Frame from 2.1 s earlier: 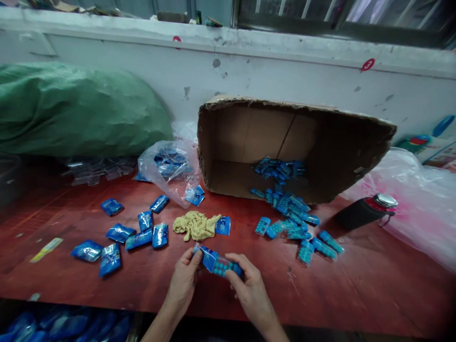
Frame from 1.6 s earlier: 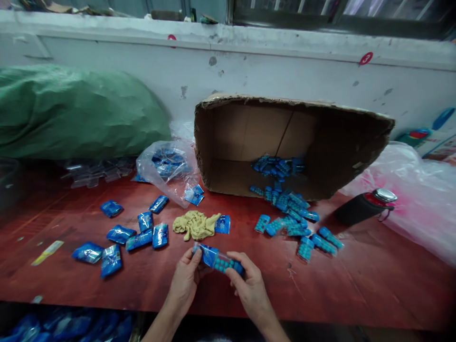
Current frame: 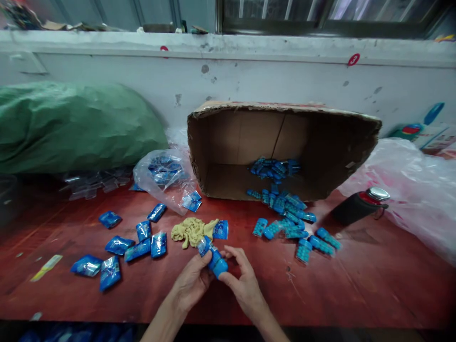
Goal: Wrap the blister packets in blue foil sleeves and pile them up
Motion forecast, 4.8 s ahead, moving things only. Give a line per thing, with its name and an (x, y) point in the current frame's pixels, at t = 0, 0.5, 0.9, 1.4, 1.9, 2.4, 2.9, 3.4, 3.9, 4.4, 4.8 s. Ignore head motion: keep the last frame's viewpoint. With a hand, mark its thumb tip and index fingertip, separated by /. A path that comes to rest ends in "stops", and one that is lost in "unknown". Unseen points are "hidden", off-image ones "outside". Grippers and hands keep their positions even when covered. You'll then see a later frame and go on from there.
blue foil sleeve: (213, 258) (221, 256) (224, 255) (221, 254) (159, 224) stops
blue foil sleeve: hidden hidden hidden hidden hidden (216, 228) (218, 231) (215, 244) (214, 247) (219, 248) (215, 251)
left hand: (214, 252)/(217, 252) (221, 255)/(225, 255) (224, 259)/(228, 256) (225, 262)/(230, 258) (155, 246)/(165, 239) (200, 242)/(198, 232) (200, 221)/(199, 222) (217, 242)/(218, 242) (217, 242)/(217, 243) (219, 244)/(220, 247) (211, 247)/(211, 254)
right hand: (222, 273)/(224, 248) (225, 276)/(219, 248) (228, 273)/(223, 249) (225, 271)/(222, 247) (208, 246)/(209, 236) (218, 233)/(217, 229) (228, 230)/(227, 233) (225, 247)/(221, 241) (221, 244)/(220, 252) (226, 240)/(224, 254) (254, 226)/(252, 219)

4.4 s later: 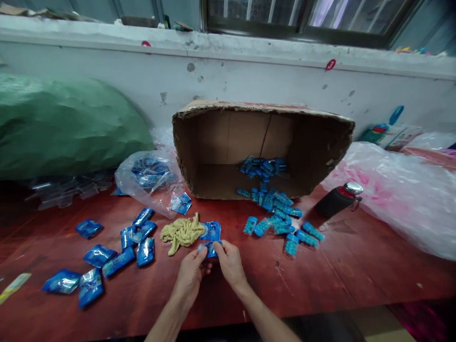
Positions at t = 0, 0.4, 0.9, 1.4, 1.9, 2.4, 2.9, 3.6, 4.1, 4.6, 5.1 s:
blue foil sleeve: (209, 250) (206, 254) (202, 254) (202, 253) (201, 255) (205, 257) (203, 263) (204, 257) (210, 258) (211, 261) (211, 262)
turquoise blister packet: (250, 225) (245, 228) (226, 250) (223, 249) (221, 253) (221, 257) (213, 275) (213, 263) (215, 265) stops
left hand: (209, 246)/(210, 249) (202, 250)/(202, 257) (196, 252)/(200, 260) (196, 251)/(199, 260) (196, 250)/(201, 258) (200, 251)/(201, 257) (202, 249)/(203, 253) (203, 249)/(206, 246) (211, 253)/(217, 248) (213, 256)/(218, 253) (218, 264)/(222, 254)
right hand: (216, 242)/(214, 256) (244, 225)/(242, 218) (227, 240)/(232, 239) (228, 243)/(226, 241) (225, 250)/(223, 245) (223, 250)/(221, 247) (214, 272)/(208, 254) (215, 269)/(216, 247) (219, 277)/(218, 239) (218, 279)/(214, 243) (220, 278)/(216, 245)

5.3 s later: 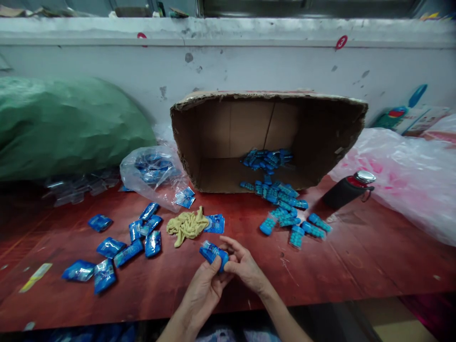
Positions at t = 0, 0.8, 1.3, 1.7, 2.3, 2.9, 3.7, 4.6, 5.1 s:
blue foil sleeve: (214, 255) (126, 234) stops
blue foil sleeve: hidden (213, 221) (216, 228) (211, 240) (211, 239) (216, 244) (208, 242) (203, 242) (212, 245)
turquoise blister packet: (268, 224) (268, 224) (268, 224) (268, 224) (268, 224) (268, 225) (229, 249) (221, 247) (223, 250)
left hand: (222, 255)/(225, 247) (186, 234)/(187, 232) (212, 239)/(209, 237) (214, 239)/(214, 241) (216, 237)/(215, 238) (214, 242)/(213, 249) (207, 239)/(208, 242) (210, 239)/(210, 242) (217, 242)/(219, 246)
right hand: (223, 267)/(220, 237) (218, 227)/(218, 226) (223, 232)/(222, 236) (217, 240)/(215, 235) (219, 235)/(218, 244) (264, 224)/(267, 216) (229, 244)/(226, 239) (225, 253)/(221, 240) (223, 252)/(221, 244)

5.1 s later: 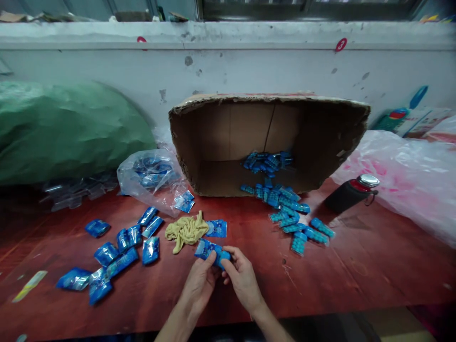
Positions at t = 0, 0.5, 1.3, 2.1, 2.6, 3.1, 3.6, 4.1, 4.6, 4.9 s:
blue foil sleeve: (211, 253) (212, 258) (217, 264) (203, 259) hidden hidden hidden (157, 240) stops
turquoise blister packet: (222, 258) (219, 267) (224, 270) hidden hidden hidden hidden hidden hidden hidden
bunch of turquoise blister packets: (281, 198) (281, 198) (281, 198) (281, 198) (273, 195) (270, 207) (263, 210) (278, 219) stops
left hand: (217, 250)/(219, 254) (212, 253)/(216, 248) (221, 258)/(227, 260) (206, 258)/(211, 258) unknown
right hand: (222, 260)/(221, 251) (216, 281)/(219, 241) (223, 274)/(218, 253) (218, 278)/(215, 254) (284, 189)/(285, 183) (274, 202)/(271, 196) (257, 195)/(255, 188) (226, 214)/(223, 202) (184, 236)/(175, 233) (212, 250)/(210, 232)

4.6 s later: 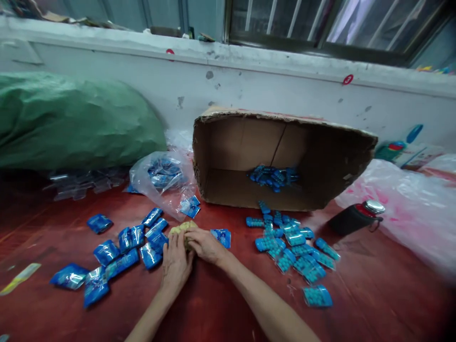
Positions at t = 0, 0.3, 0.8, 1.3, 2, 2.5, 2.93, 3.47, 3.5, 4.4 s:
blue foil sleeve: hidden (215, 246) (217, 253) (211, 274) (213, 275) (216, 270) (218, 278) (223, 282) stops
crumpled yellow cloth: (183, 232) (193, 228) stops
left hand: (189, 247)/(185, 232) (198, 236)/(192, 225) (198, 244)/(194, 231) (210, 275)/(215, 274) (214, 269)/(214, 271) (220, 267)/(218, 267) (225, 278)/(218, 275) (225, 278)/(222, 282) (225, 279)/(221, 281) (218, 280)/(218, 289)
right hand: (191, 241)/(181, 237) (215, 259)/(215, 240) (226, 257)/(221, 260) (220, 282)/(218, 270) (219, 270)/(220, 280) (221, 266)/(218, 270) (221, 273)/(219, 276) (225, 277)/(226, 284) (225, 277)/(226, 285) (302, 288)/(306, 277)

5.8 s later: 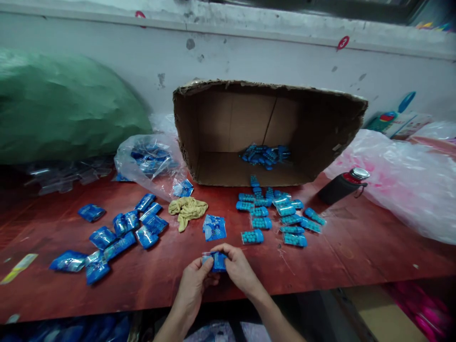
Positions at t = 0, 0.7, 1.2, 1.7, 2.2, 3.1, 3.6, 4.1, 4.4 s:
blue foil sleeve: (215, 261) (210, 253) (209, 253) (208, 254) (209, 252) (210, 253) (206, 253) (209, 253) (213, 259)
turquoise blister packet: (252, 237) (239, 241) (229, 255) (229, 258) (234, 251) (227, 258) (217, 257) (215, 260) (218, 267)
left hand: (214, 257)/(214, 262) (203, 251)/(205, 258) (206, 249)/(207, 256) (205, 249)/(206, 254) (206, 247)/(208, 253) (206, 246)/(207, 247) (207, 246)/(209, 246) (209, 247)/(210, 248) (211, 251)/(217, 246)
right hand: (219, 258)/(211, 252) (238, 241)/(237, 234) (225, 251)/(223, 244) (227, 248)/(222, 247) (233, 248)/(228, 242) (225, 250)/(223, 247) (218, 260)/(217, 250) (214, 269)/(212, 253) (214, 283)/(215, 239)

